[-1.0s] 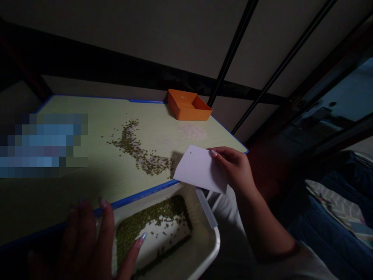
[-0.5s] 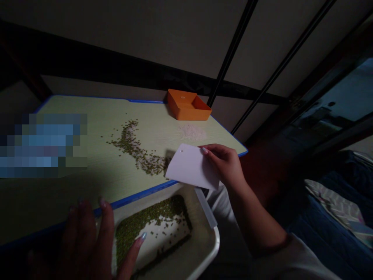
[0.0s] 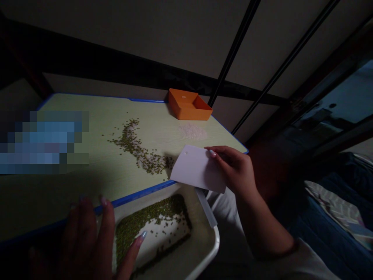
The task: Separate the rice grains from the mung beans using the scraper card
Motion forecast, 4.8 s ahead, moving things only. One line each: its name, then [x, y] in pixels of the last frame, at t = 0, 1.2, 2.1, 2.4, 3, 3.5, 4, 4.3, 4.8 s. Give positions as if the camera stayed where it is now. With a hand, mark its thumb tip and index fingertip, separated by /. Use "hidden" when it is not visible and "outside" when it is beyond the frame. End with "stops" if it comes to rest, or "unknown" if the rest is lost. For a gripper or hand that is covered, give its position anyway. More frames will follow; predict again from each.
white plastic scraper card: [198, 169] [183, 164] [174, 177] [167, 166] [165, 144] [170, 157] [201, 147] stops
right hand: [210, 154]/[205, 151] [196, 151]/[188, 150] [201, 180]/[191, 182] [190, 163]/[181, 168] [187, 142]/[177, 143] [195, 154]/[184, 159] [213, 135]/[209, 133] [208, 135]/[205, 135] [210, 137]/[207, 137]

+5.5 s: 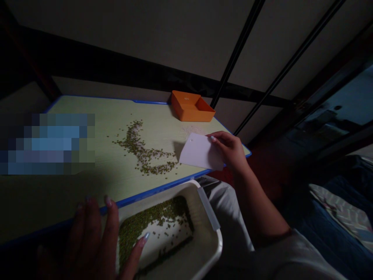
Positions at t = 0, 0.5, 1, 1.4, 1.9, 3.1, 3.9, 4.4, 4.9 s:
white plastic scraper card: [202, 151] [201, 150] [200, 151] [203, 152] [205, 153] [202, 161] [199, 160] [207, 170] [200, 170]
right hand: [210, 139]/[208, 139] [211, 138]/[208, 138] [209, 138]/[207, 138] [213, 140]/[210, 140] [215, 140]/[212, 140] [211, 146]/[208, 147] [209, 146]/[206, 146] [220, 156]/[218, 151] [215, 159]/[211, 153]

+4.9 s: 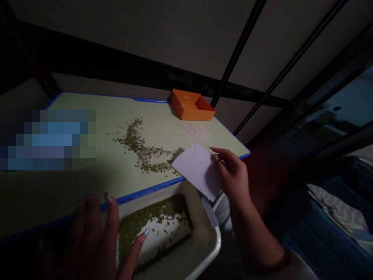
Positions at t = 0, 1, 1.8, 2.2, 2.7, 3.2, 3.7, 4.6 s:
white plastic scraper card: [199, 169] [199, 158] [196, 156] [193, 155] [193, 158] [191, 158] [188, 158] [184, 155]
right hand: [214, 158]/[211, 152] [212, 147]/[205, 145] [209, 146]/[200, 143] [207, 146]/[197, 143] [206, 147]/[197, 144] [205, 147]/[195, 145] [201, 146]/[192, 144] [196, 143]/[187, 140]

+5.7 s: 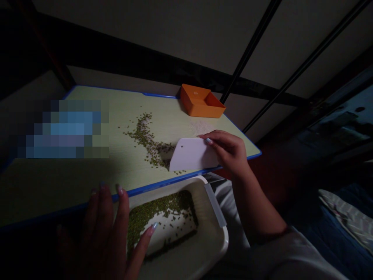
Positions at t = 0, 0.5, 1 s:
right hand: [207, 141]/[198, 139] [203, 140]/[195, 138] [197, 138]/[191, 139]

